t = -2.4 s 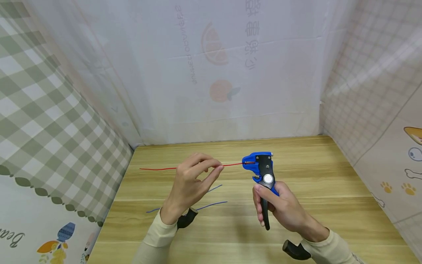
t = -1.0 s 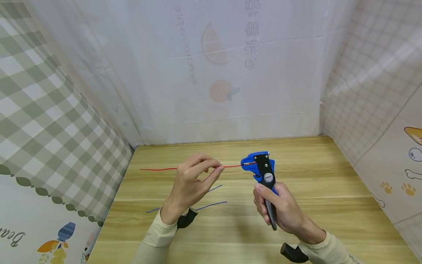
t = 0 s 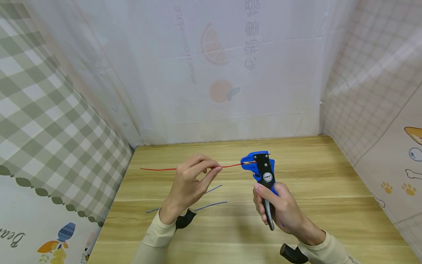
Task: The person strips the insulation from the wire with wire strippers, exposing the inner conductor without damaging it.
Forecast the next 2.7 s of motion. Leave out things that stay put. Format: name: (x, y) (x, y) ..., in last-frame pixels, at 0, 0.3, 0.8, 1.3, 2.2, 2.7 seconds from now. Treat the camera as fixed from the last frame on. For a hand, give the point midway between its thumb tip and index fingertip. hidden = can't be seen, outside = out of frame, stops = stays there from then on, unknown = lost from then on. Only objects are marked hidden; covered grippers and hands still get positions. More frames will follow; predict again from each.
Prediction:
blue and black wire stripper: (267, 180) (267, 180) (273, 176) (273, 176) (276, 174) (279, 176)
red wire: (195, 168) (194, 168) (190, 167) (189, 168) (185, 168) (183, 168)
left hand: (225, 170) (224, 170) (218, 168) (217, 168) (213, 167) (211, 166)
right hand: (263, 195) (262, 195) (269, 191) (267, 191) (268, 188) (271, 188)

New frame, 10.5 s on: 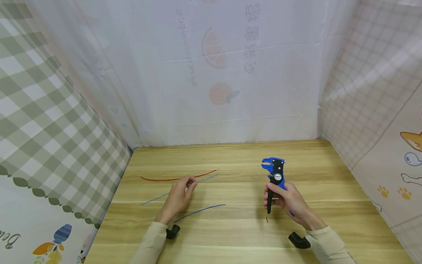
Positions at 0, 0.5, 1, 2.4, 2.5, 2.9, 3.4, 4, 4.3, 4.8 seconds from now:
blue and black wire stripper: (277, 178) (275, 179) (274, 182) (266, 187) stops
blue wire: (181, 188) (182, 180) (187, 176) (194, 170) (195, 170) stops
left hand: (200, 185) (203, 179) (207, 175) (217, 172) (218, 172) (219, 173) stops
right hand: (272, 189) (271, 191) (268, 195) (259, 202) stops

